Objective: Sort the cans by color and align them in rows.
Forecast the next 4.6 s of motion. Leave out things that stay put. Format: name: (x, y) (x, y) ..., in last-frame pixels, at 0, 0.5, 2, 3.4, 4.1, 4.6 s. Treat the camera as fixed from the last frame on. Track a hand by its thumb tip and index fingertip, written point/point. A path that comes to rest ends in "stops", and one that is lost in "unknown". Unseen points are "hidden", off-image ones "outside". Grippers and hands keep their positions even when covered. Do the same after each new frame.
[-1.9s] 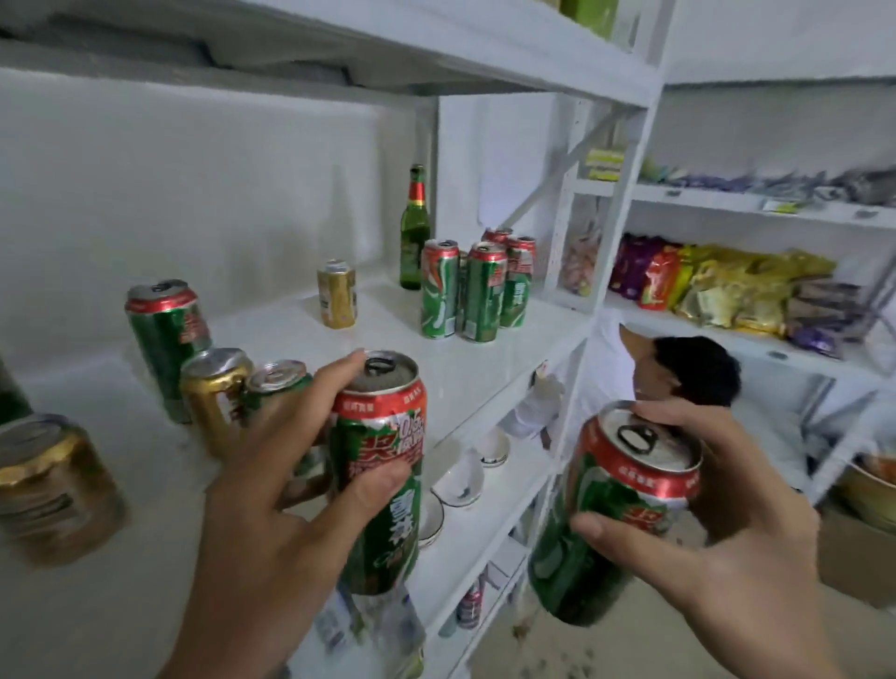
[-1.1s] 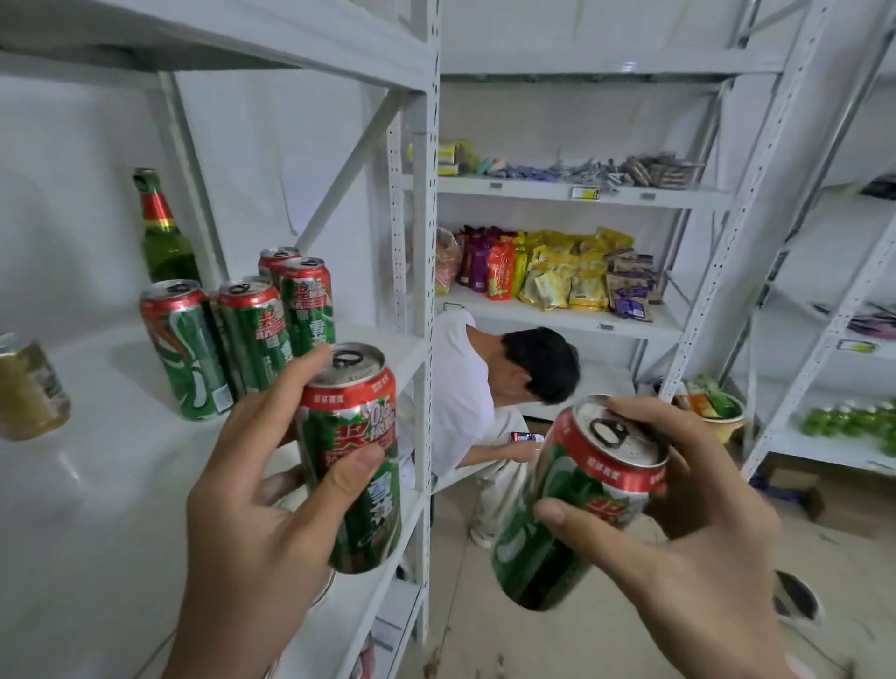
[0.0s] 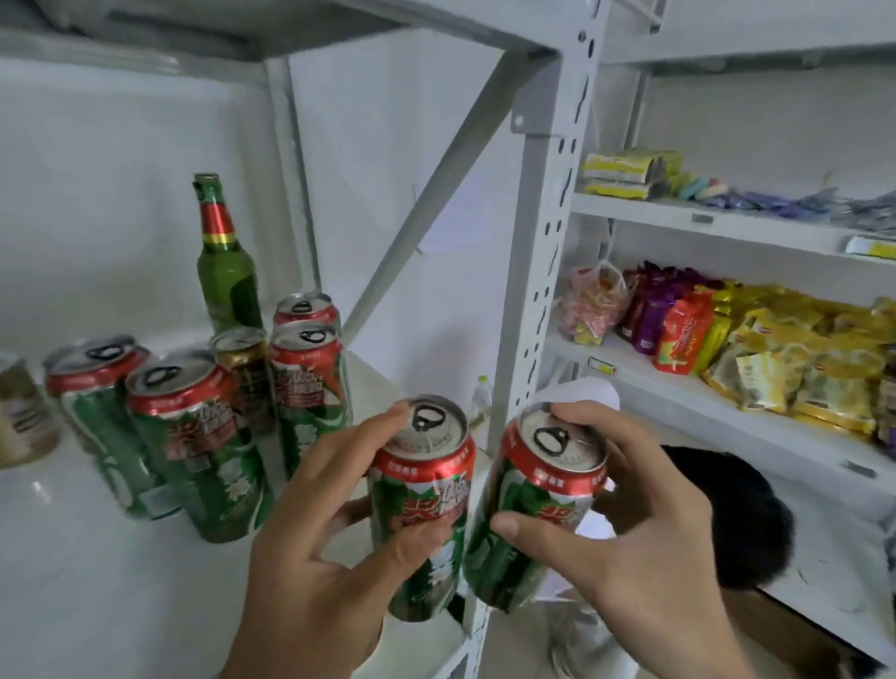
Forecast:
tall green can with red rim: (421, 507) (207, 541) (113, 507) stops
tall green can with red rim: (532, 508) (402, 430) hidden hidden hidden hidden
left hand: (443, 543)/(408, 422) (267, 529)/(142, 458) unknown
right hand: (497, 550)/(550, 418) (391, 468)/(396, 357) outside unknown

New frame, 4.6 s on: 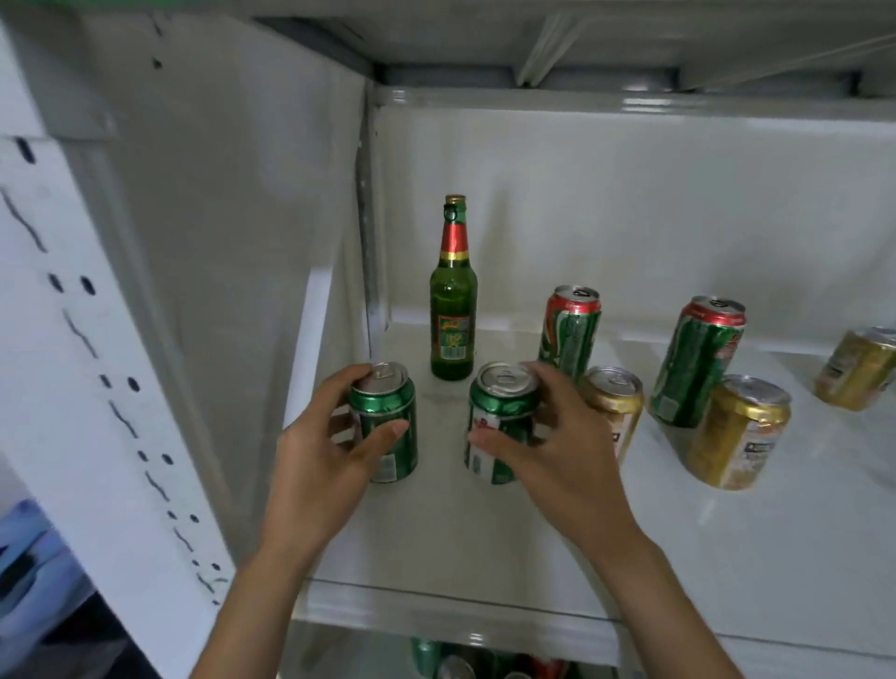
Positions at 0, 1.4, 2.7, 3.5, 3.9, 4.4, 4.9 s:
tall green can with red rim: (568, 333) (568, 333) (568, 333) (594, 313) (808, 264) outside outside
tall green can with red rim: (697, 360) (697, 360) (697, 360) (798, 338) outside outside outside
short green can: (501, 423) (470, 431) stops
gold can: (610, 409) (612, 408) (688, 454) stops
gold can: (738, 431) (735, 431) (776, 452) stops
left hand: (400, 429)/(377, 372) (643, 439)/(621, 363) (709, 391)/(693, 340) (610, 324)/(609, 259) (817, 303)/(858, 214) outside outside
right hand: (471, 437)/(506, 376) (714, 443)/(749, 383) (849, 383)/(802, 368) (783, 343)/(838, 281) outside outside unknown

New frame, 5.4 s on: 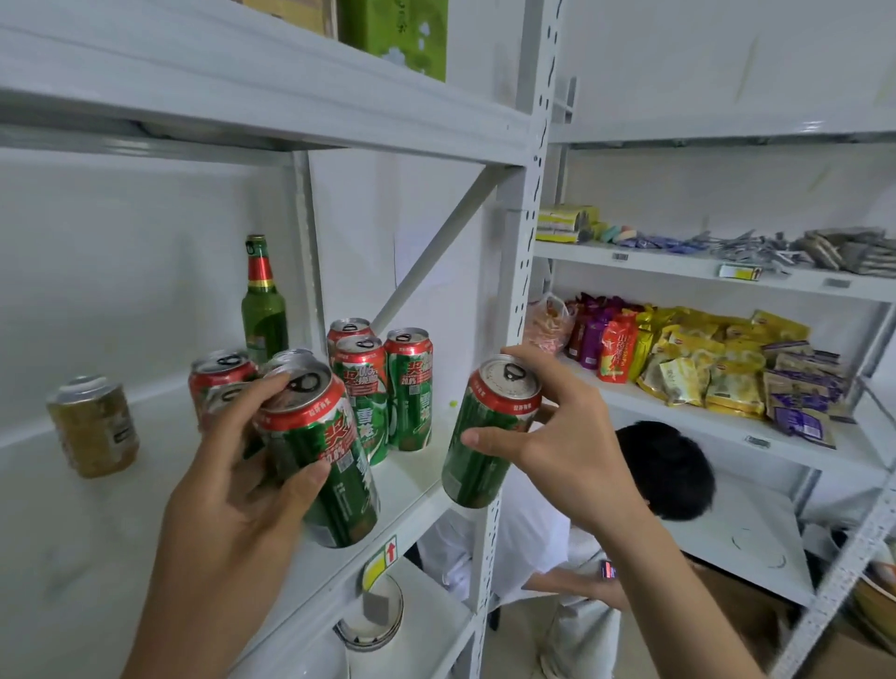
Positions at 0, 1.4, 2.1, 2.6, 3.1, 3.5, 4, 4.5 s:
tall green can with red rim: (316, 451) (374, 429) (375, 431) (375, 431) (375, 431) (375, 431) (375, 431) hidden
tall green can with red rim: (490, 431) (423, 405) (423, 409) (423, 409) (423, 409) (423, 409) hidden hidden
gold can: (94, 426) (94, 426) (94, 426) (94, 426) (94, 426) (100, 430) outside hidden
gold can: hidden (291, 366) (291, 366) (291, 366) (291, 366) (282, 374) (235, 320) outside
left hand: (325, 477)/(292, 387) (402, 419)/(378, 356) (396, 443)/(365, 378) outside (116, 389)/(115, 343) (122, 425)/(122, 367) outside unknown
right hand: (464, 443)/(498, 356) (403, 402)/(409, 331) (441, 338)/(431, 317) (300, 302)/(296, 285) (299, 358)/(271, 336) (294, 381)/(276, 388) (237, 332)/(226, 310) outside

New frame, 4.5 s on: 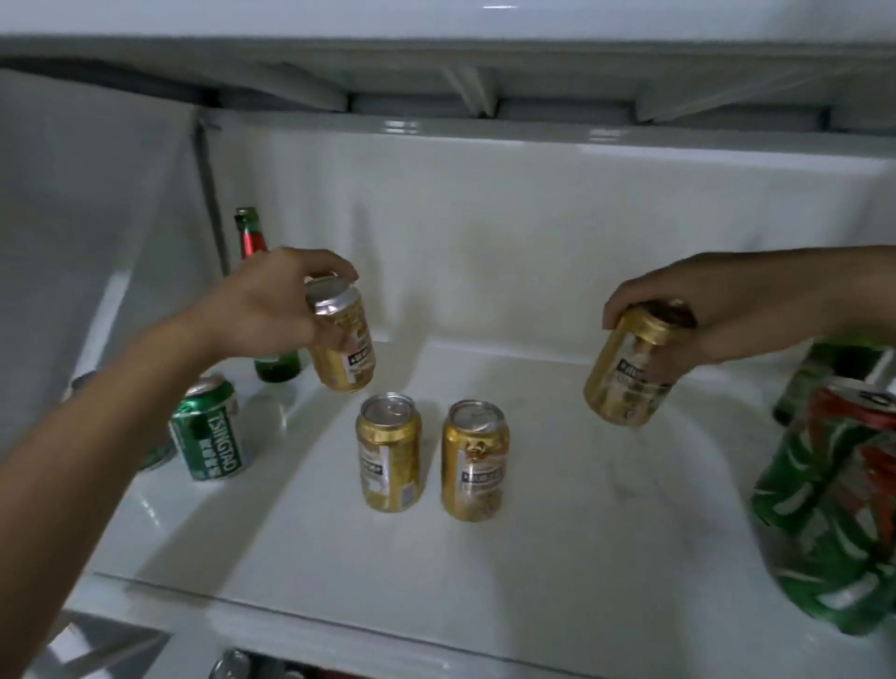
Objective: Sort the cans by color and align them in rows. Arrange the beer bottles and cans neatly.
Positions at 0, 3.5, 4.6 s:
gold can: (340, 336) (305, 467) (305, 467)
gold can: (637, 364) (545, 514) (545, 514)
green beer bottle: (263, 297) (447, 325) (461, 334)
green beer bottle: hidden (586, 335) (491, 344)
left hand: (359, 350)/(357, 280) (456, 265)/(477, 208) unknown
right hand: (650, 391)/(624, 354) (607, 262)/(617, 233) unknown

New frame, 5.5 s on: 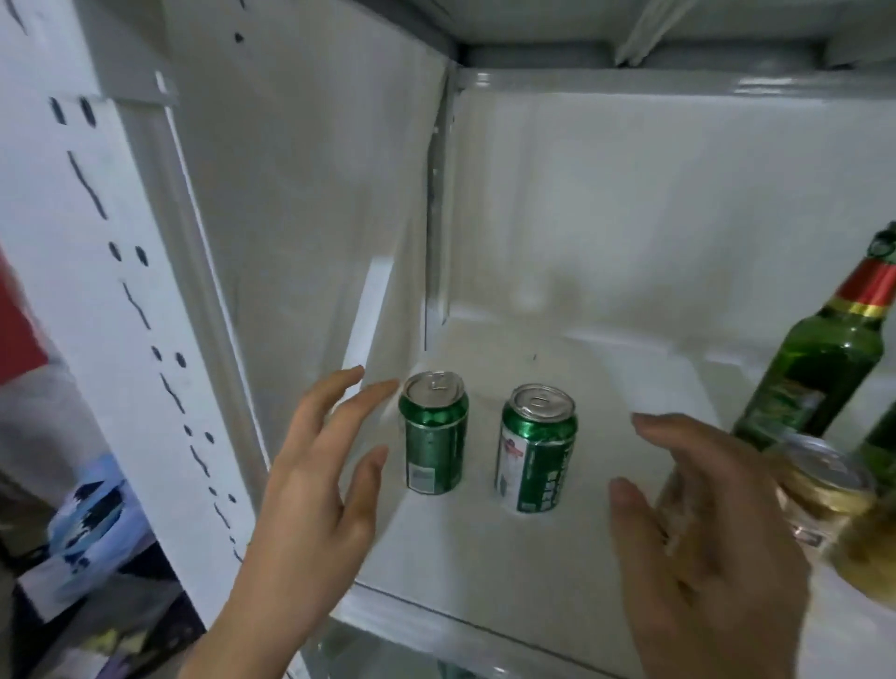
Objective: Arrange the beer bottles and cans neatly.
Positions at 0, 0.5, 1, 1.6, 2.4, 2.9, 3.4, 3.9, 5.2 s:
short green can: (535, 448) (535, 448) (507, 449) (496, 444) stops
gold can: (682, 518) (682, 518) (682, 518) (682, 518) (682, 518) (682, 518) (682, 518) (682, 518) (713, 521)

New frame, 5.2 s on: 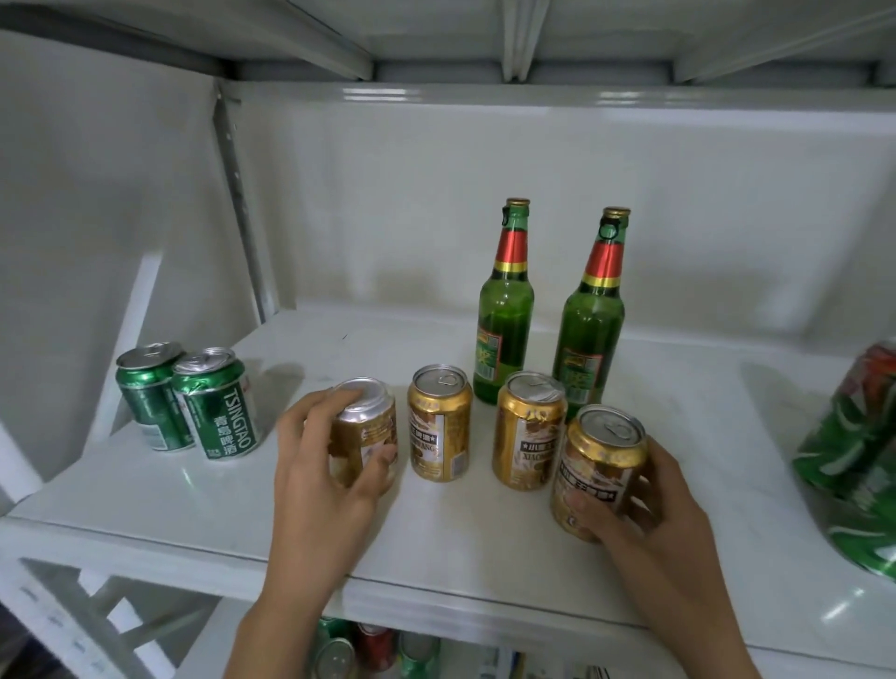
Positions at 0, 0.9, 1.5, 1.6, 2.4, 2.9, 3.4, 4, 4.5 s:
gold can: (363, 434) (291, 500) (334, 493) (343, 476) (384, 472) (385, 473) (394, 474) (401, 470) (411, 469)
gold can: (598, 472) (596, 474) (597, 474) (597, 474) (592, 483) (583, 491) (583, 491) (564, 485) (544, 482)
left hand: (386, 454)/(364, 391) (291, 533)/(342, 457) (344, 524)/(345, 427) (360, 506)/(341, 425) (399, 520)/(370, 421) (350, 472)/(335, 406) (407, 520)/(381, 429) (363, 393)/(393, 359) (409, 446)/(417, 377)
right hand: (571, 497)/(624, 428) (572, 499)/(621, 431) (572, 499)/(622, 433) (571, 500)/(622, 432) (560, 515)/(611, 442) (644, 445)/(635, 413) (505, 391)/(516, 370) (530, 502)/(578, 394) (541, 478)/(552, 389)

